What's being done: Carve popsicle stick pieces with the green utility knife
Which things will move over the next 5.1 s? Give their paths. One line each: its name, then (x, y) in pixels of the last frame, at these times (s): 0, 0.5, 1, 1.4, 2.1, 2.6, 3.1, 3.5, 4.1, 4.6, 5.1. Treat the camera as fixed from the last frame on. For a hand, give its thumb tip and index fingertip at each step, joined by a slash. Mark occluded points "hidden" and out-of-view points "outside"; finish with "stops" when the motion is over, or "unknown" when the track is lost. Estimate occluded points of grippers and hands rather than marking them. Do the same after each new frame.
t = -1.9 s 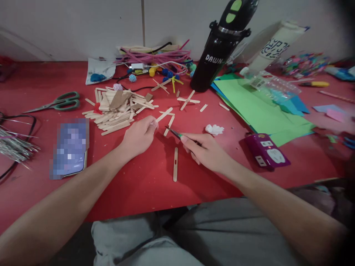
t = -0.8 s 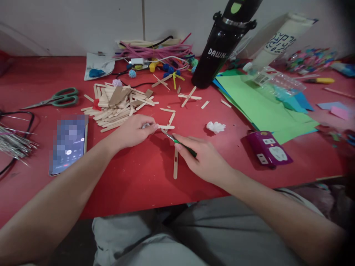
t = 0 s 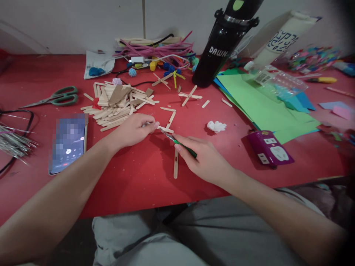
right hand: (179, 147)/(171, 136) (178, 147)/(170, 136) (178, 146)/(170, 136) (180, 146)/(169, 136) (182, 143)/(176, 144) (181, 143)/(176, 144) (184, 144)/(173, 133) (181, 145)/(170, 133) (181, 145)/(170, 134) (182, 142)/(174, 144) (182, 142)/(177, 146)

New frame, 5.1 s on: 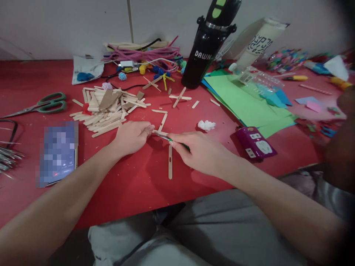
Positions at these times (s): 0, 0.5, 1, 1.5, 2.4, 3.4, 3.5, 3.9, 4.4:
right hand: (175, 144)/(170, 147) (175, 144)/(171, 147) (176, 143)/(164, 137) (176, 144)/(164, 135) (176, 144)/(165, 136) (175, 144)/(164, 135) (175, 143)/(164, 136) (176, 144)/(164, 136) (176, 143)/(165, 142)

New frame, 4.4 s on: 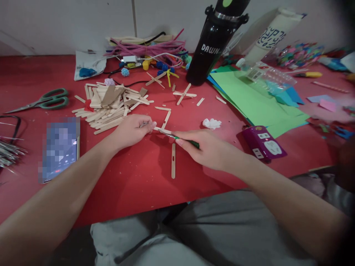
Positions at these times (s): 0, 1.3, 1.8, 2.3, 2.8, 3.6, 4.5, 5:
left hand: (157, 124)/(148, 134) (157, 124)/(147, 134) (156, 124)/(144, 132) (155, 125)/(146, 132) (155, 124)/(146, 131) (157, 119)/(139, 127) stops
right hand: (179, 142)/(168, 141) (187, 149)/(175, 136) (187, 145)/(178, 135) (187, 144)/(175, 136) (187, 144)/(174, 135) (183, 142)/(171, 139) (182, 143)/(174, 145) (184, 143)/(174, 134)

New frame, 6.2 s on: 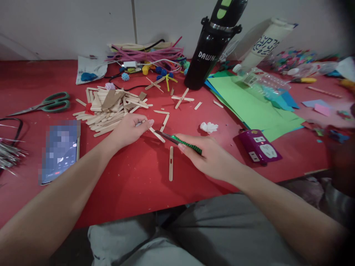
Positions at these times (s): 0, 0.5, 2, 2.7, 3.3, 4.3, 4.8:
right hand: (181, 146)/(170, 137) (181, 146)/(169, 137) (180, 145)/(173, 147) (182, 146)/(176, 150) (181, 150)/(170, 138) stops

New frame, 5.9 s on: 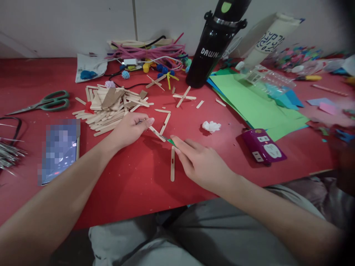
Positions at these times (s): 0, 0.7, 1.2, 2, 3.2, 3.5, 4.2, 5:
green utility knife: (177, 146) (179, 141) (180, 139) (177, 145) (179, 139) stops
right hand: (180, 151)/(172, 139) (178, 146)/(169, 142) (177, 145)/(168, 143) (178, 149)/(169, 140) (182, 142)/(171, 136) (177, 144)/(168, 140) stops

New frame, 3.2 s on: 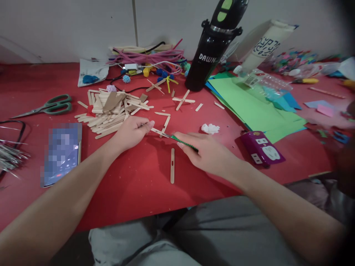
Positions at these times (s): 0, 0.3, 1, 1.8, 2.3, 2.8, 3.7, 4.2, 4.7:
right hand: (182, 145)/(171, 138) (177, 147)/(168, 142) (176, 146)/(165, 141) (177, 146)/(168, 140) (180, 147)/(172, 139) (179, 147)/(171, 144) (180, 145)/(173, 148) (179, 145)/(172, 146) (180, 148)/(170, 140)

